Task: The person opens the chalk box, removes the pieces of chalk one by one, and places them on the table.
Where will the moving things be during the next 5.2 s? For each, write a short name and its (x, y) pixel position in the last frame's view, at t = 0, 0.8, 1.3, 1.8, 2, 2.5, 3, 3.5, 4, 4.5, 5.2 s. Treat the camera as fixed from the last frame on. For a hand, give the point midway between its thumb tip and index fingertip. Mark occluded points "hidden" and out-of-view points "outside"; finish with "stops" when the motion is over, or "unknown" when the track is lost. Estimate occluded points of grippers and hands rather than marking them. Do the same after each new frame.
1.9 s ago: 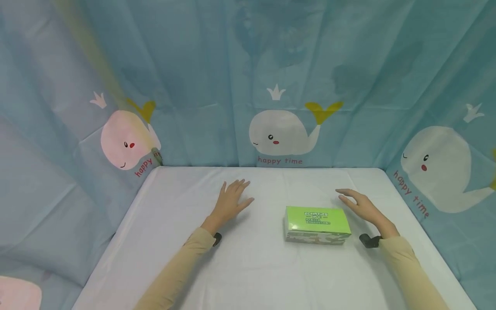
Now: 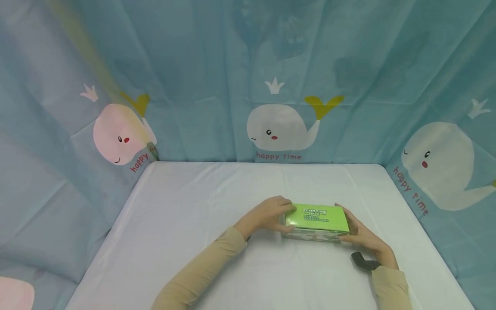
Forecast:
left hand: (292, 220) (292, 219) (292, 217) (286, 207) (282, 204) (282, 198) (281, 194) (294, 207) (306, 214) (301, 210) (276, 206)
right hand: (335, 223) (336, 223) (335, 224) (335, 225) (335, 225) (334, 225) (335, 224) (339, 210) (314, 214) (321, 209) (348, 205)

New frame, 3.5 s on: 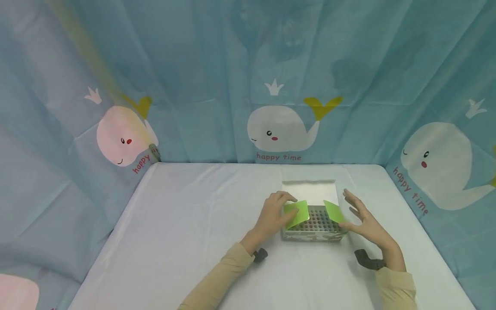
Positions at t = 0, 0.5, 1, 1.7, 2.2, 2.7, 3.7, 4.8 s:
left hand: (294, 207) (306, 213) (300, 210) (276, 206) (267, 217) (274, 219) (279, 217) (297, 211)
right hand: (339, 210) (313, 213) (321, 209) (347, 204) (351, 212) (342, 217) (337, 210) (307, 217)

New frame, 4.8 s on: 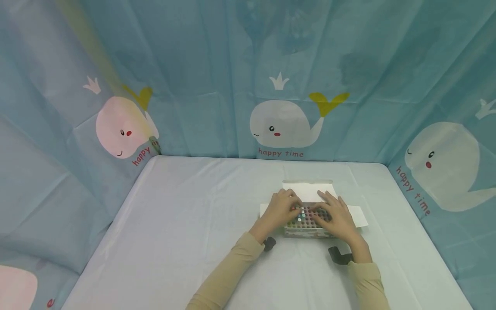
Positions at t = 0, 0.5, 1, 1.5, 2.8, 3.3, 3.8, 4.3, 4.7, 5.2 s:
white chalk stick: hidden hidden (303, 207) (303, 206) (256, 211) (251, 220) stops
left hand: (298, 209) (299, 209) (300, 207) (298, 199) (250, 198) (245, 208) (243, 211) (242, 213) (242, 214) (246, 207)

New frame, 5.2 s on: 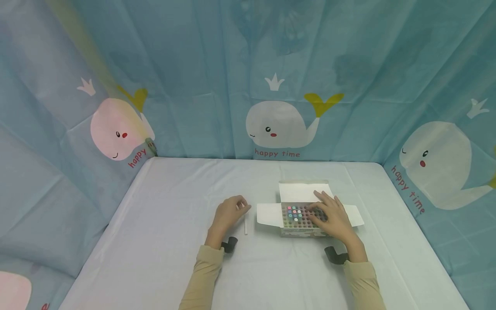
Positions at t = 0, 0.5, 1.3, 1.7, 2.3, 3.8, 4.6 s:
white chalk stick: hidden hidden hidden hidden (298, 209) (295, 207) (269, 209)
left hand: (243, 207) (262, 204) (295, 212) (295, 213) (295, 213) (290, 199) (261, 198)

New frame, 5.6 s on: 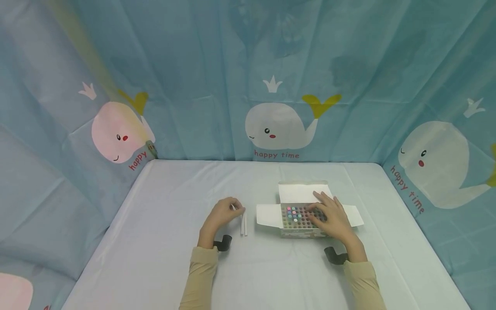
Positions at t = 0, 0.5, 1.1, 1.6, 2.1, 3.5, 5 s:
left hand: (238, 211) (234, 213) (234, 214) (234, 214) (239, 207) (293, 219) (297, 216)

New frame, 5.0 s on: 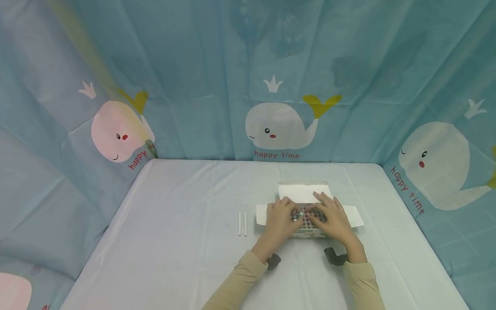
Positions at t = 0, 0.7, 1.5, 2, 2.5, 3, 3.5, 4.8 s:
green chalk stick: (298, 217) (299, 211) (288, 208) (272, 206) (255, 199) (245, 198) (237, 204) (234, 224)
left hand: (297, 217) (295, 210) (282, 206) (266, 202) (249, 195) (238, 193) (232, 197) (229, 215)

